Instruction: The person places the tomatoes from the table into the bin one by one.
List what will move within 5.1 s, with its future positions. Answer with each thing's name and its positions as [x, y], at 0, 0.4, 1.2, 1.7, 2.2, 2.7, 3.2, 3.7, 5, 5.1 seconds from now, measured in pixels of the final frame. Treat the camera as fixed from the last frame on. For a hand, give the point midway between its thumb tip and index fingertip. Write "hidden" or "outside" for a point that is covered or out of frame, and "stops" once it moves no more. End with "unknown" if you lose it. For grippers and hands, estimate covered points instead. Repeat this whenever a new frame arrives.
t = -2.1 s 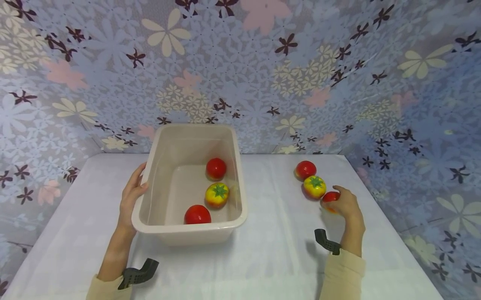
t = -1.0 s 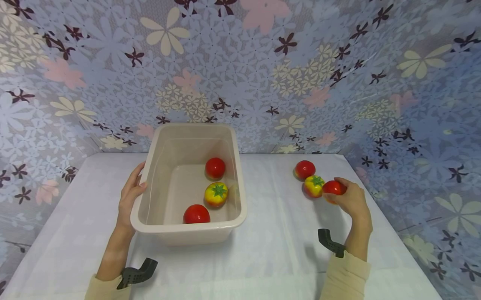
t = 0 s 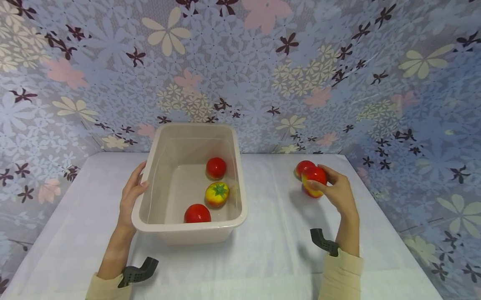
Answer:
red tomato with yellow top: [314, 178] [306, 175] [292, 173] [284, 169] [271, 168] [257, 168] [242, 173] [227, 185] [214, 211] [214, 211]
right hand: [318, 171] [310, 169] [297, 168] [289, 165] [277, 163] [264, 162] [250, 167] [244, 170] [307, 152] [310, 152]

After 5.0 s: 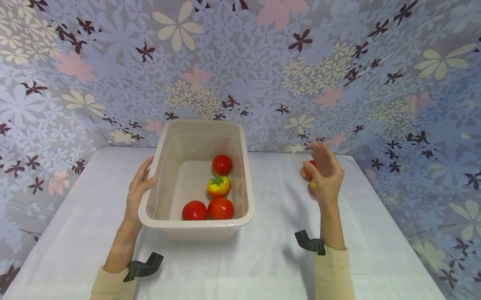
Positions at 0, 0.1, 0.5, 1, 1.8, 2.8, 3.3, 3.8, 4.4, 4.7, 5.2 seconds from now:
yellow and red tomato with green stem: [313, 187] [313, 187] [313, 187] [313, 187] [323, 187] [310, 168] [282, 164] [260, 168] [244, 172] [199, 180] [199, 180]
right hand: [316, 153] [320, 153] [327, 157] [330, 167] [327, 178] [310, 159] [283, 157] [264, 160] [251, 170] [253, 170] [263, 164]

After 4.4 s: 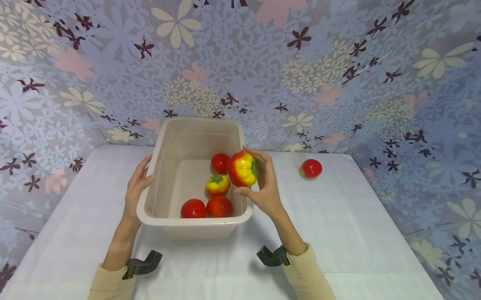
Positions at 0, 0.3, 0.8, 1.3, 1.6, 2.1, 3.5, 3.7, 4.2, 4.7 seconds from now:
yellow and red tomato with green stem: [243, 169] [197, 177] stops
red tomato with yellow top: [311, 169] [311, 169] [311, 169] [311, 169] [311, 169] [311, 169] [308, 158] [305, 155] [287, 149] [263, 136]
right hand: [250, 168] [252, 167] [261, 162] [293, 149] [304, 150] [325, 152] [315, 156] [311, 153] [294, 146] [270, 134]

